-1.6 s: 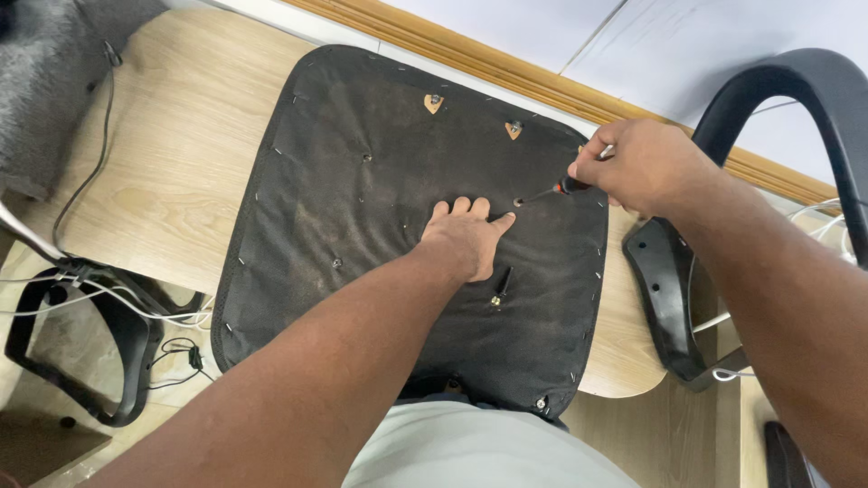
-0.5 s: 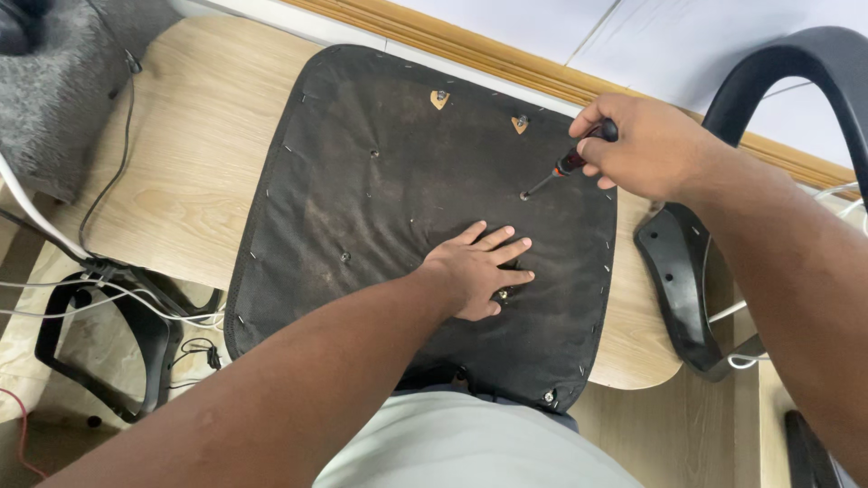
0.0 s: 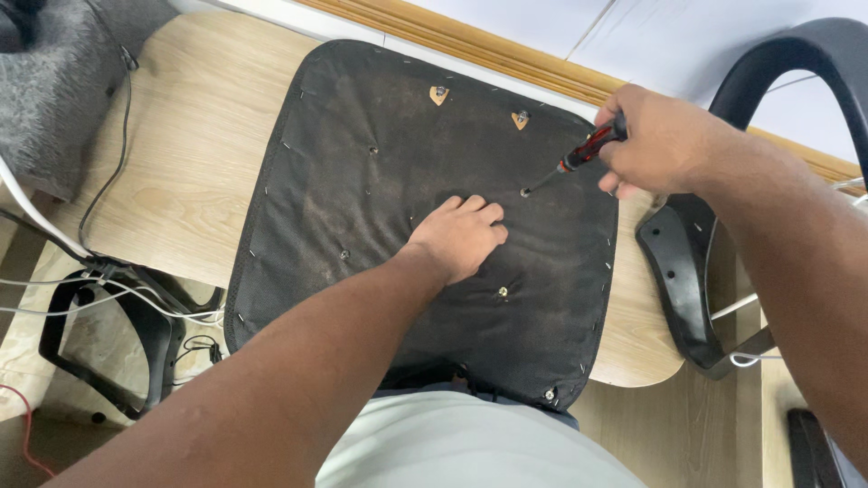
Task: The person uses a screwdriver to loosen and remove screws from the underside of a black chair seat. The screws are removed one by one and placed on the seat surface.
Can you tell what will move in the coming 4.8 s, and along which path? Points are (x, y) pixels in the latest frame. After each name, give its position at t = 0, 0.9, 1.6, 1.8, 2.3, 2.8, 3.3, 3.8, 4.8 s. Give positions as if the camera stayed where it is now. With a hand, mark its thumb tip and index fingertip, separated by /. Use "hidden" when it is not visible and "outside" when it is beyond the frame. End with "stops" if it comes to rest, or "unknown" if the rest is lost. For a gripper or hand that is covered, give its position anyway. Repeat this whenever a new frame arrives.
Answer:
red and black screwdriver: (578, 157) (568, 158) (564, 146) (569, 147) (563, 145) (564, 149) (571, 158) (576, 152) (576, 150)
left hand: (479, 252)/(495, 240) (449, 221)/(457, 203) (439, 221)/(451, 209) (442, 222)/(451, 212) (442, 220)/(453, 212) (441, 220)/(453, 212) (443, 219)/(454, 209) (453, 214)/(451, 197) (396, 157)/(385, 144)
right hand: (607, 150)/(608, 130) (588, 140)/(612, 120) (573, 120)/(585, 97) (576, 116)/(604, 113) (584, 123)/(585, 102) (571, 121)/(572, 128) (589, 157)/(588, 146) (592, 130)/(596, 145) (589, 130)/(597, 132)

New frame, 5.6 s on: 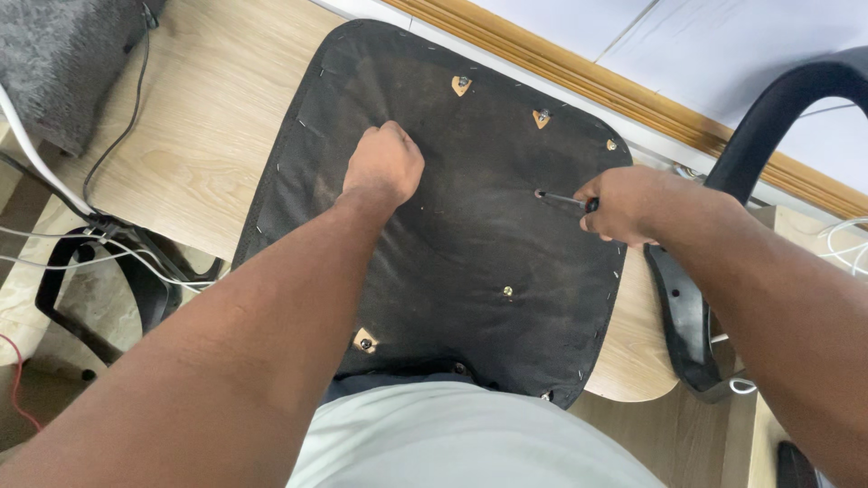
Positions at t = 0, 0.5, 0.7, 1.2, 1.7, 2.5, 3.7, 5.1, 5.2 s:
red and black screwdriver: (586, 205) (572, 205) (573, 204) (583, 210) (582, 191) (455, 126) (431, 97) (548, 131) (547, 132)
small black screw: (540, 194) (538, 195) (541, 196) (550, 203) (538, 188) (413, 170) hidden (512, 152) (512, 152)
left hand: (403, 139)/(396, 141) (407, 149)/(395, 142) (410, 150)/(398, 144) (418, 151)/(409, 143) (404, 135)/(401, 139) stops
right hand: (586, 224)/(582, 204) (576, 206)/(576, 212) (582, 205)/(578, 211) (590, 207)/(588, 214) (599, 201)/(588, 190) (465, 121)/(468, 84) (450, 91)/(456, 52) (554, 125)/(579, 110) (550, 127)/(576, 118)

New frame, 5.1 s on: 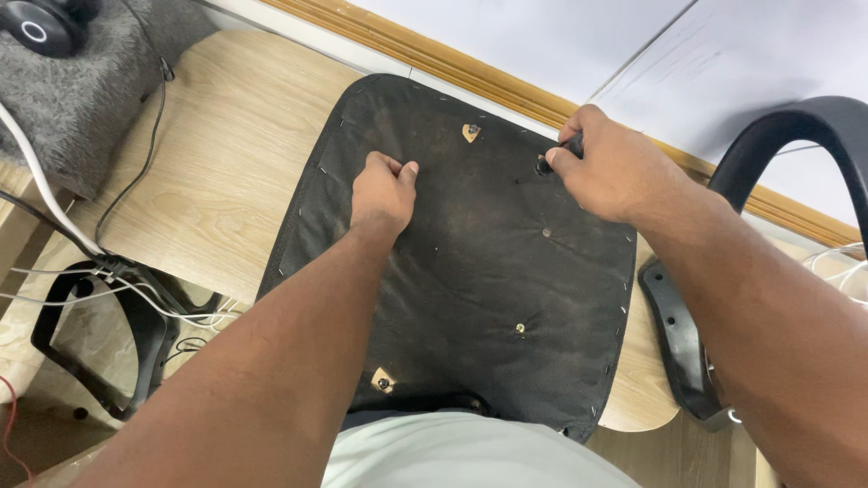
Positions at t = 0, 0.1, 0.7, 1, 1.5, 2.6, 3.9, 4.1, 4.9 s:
red and black screwdriver: (551, 161) (550, 162) (552, 165) (553, 167) (552, 170) (603, 75) (587, 157) (579, 175) (575, 191)
small black screw: (517, 180) (517, 180) (519, 185) (521, 189) (520, 190) (558, 102) (545, 173) (541, 190) (530, 199)
left hand: (415, 164)/(401, 171) (415, 169)/(401, 176) (419, 176)/(407, 168) (413, 189)/(414, 175) (416, 184)/(405, 178) (446, 92)/(422, 75) (439, 173)/(418, 164) (425, 190)/(432, 185) (419, 193)/(425, 191)
right hand: (556, 155)/(578, 142) (552, 158)/(576, 149) (555, 157)/(578, 146) (557, 156)/(579, 148) (555, 159)/(575, 148) (619, 60)/(640, 83) (596, 151)/(619, 141) (587, 173)/(608, 162) (589, 189)/(606, 178)

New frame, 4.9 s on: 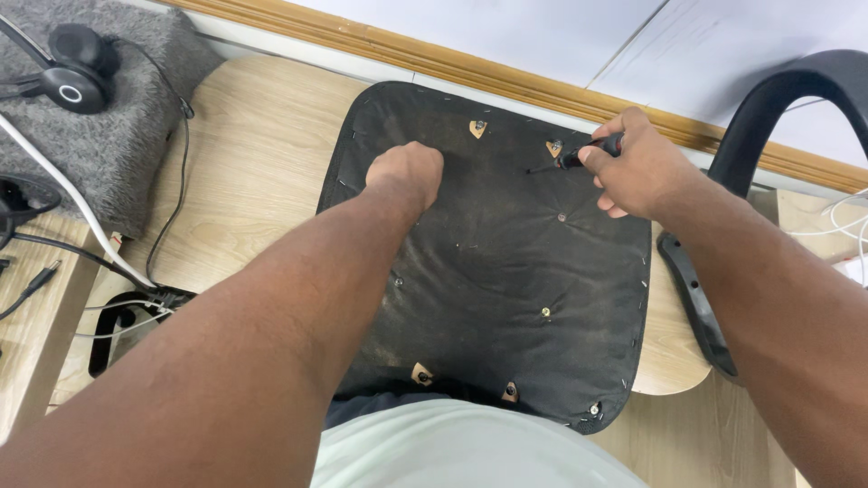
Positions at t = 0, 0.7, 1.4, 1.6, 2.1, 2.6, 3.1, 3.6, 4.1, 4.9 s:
red and black screwdriver: (574, 159) (572, 140) (568, 145) (567, 145) (564, 149) stops
right hand: (586, 154)/(604, 141) (575, 119)/(598, 112) (571, 129)/(594, 123) (570, 127)/(596, 123) (566, 133)/(592, 124) (567, 135)/(590, 126) stops

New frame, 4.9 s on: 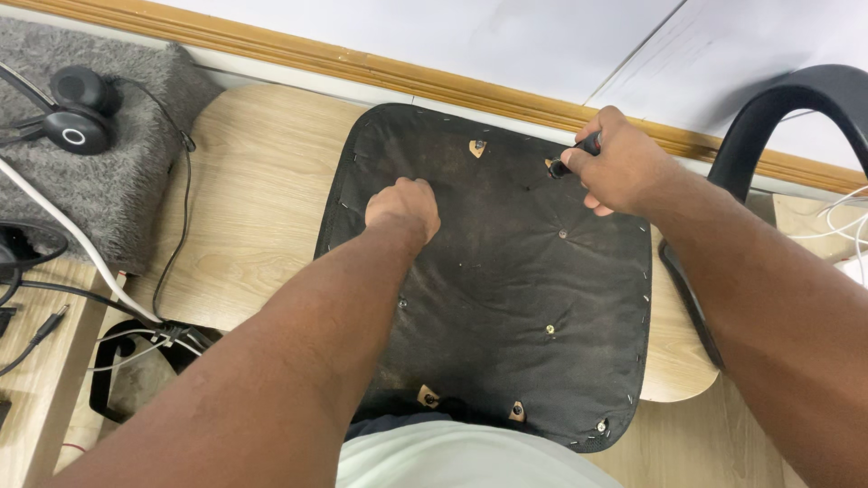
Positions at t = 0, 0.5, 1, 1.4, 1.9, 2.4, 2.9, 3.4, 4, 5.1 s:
red and black screwdriver: (562, 165) (563, 167) (563, 167) (566, 164) (573, 182) (573, 215) (564, 189) stops
right hand: (568, 155)/(590, 144) (565, 154)/(589, 142) (567, 156)/(590, 144) (565, 156)/(590, 146) (580, 184)/(604, 171) (576, 232)/(595, 215) (571, 182)/(587, 177) (574, 174)/(589, 169) (578, 173)/(595, 167) (581, 182)/(595, 177)

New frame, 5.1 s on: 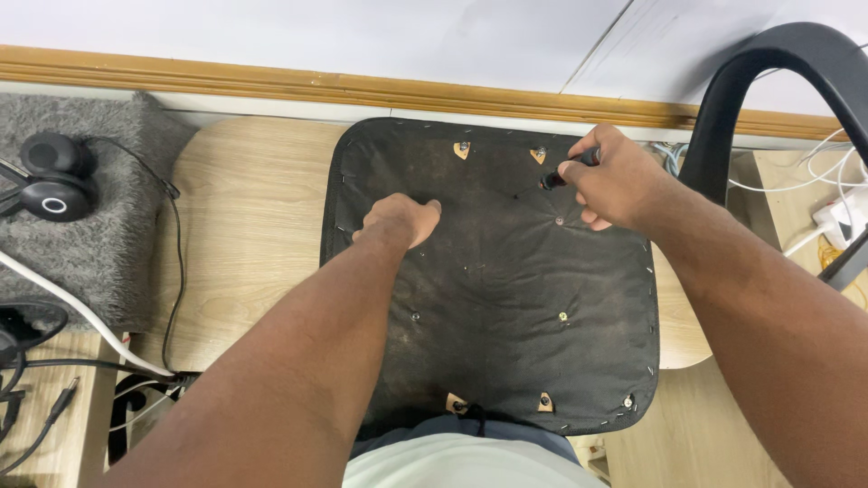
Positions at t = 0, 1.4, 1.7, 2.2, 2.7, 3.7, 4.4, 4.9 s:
left hand: (429, 207)/(407, 213) (414, 228)/(399, 216) (413, 211)/(401, 206) (424, 231)/(412, 211) (431, 229)/(412, 212) (426, 211)/(411, 224) (424, 230)/(418, 202) (425, 218)/(426, 207)
right hand: (566, 168)/(578, 161) (555, 161)/(565, 152) (556, 177)/(567, 165) stops

